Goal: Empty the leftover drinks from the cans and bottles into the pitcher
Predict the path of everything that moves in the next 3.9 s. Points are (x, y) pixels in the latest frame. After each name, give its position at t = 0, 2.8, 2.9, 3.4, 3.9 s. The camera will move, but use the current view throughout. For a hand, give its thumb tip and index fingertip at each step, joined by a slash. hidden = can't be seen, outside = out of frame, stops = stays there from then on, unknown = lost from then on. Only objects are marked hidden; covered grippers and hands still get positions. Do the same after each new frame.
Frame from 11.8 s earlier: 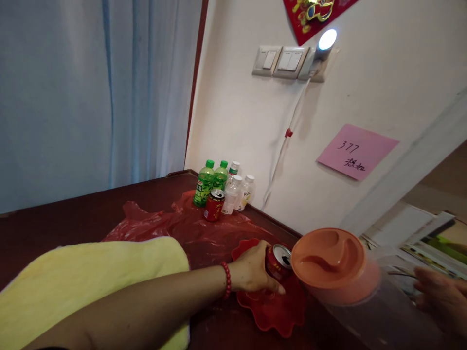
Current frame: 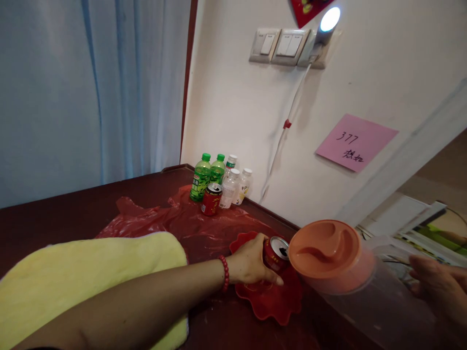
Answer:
clear pitcher with orange lid: hidden (347, 273) (345, 271) (325, 258) (321, 247)
left hand: (282, 291)/(271, 248) (279, 281)/(273, 242) (280, 280)/(275, 241) (282, 275)/(276, 240) (283, 273)/(277, 240)

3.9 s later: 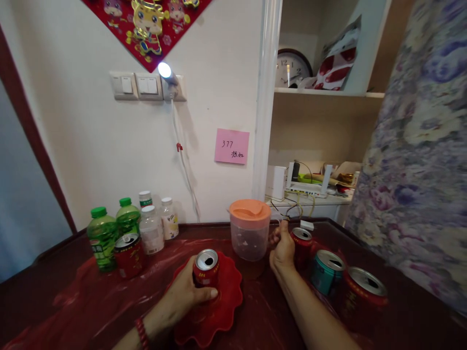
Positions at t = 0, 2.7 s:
red can with silver top: (206, 271) (321, 262)
left hand: (217, 290)/(212, 258) (331, 289)/(306, 250)

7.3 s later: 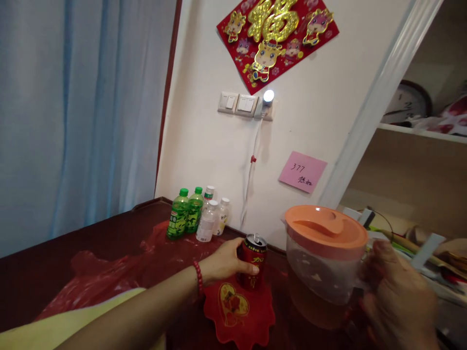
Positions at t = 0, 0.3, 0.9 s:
clear pitcher with orange lid: (323, 262) (322, 264) (355, 240)
red can with black rim and gold lettering: (252, 260) (263, 263) hidden
left hand: (260, 275)/(257, 253) (270, 275)/(267, 253) unknown
right hand: (374, 240)/(373, 261) (369, 239)/(374, 262) (450, 218)/(451, 257)

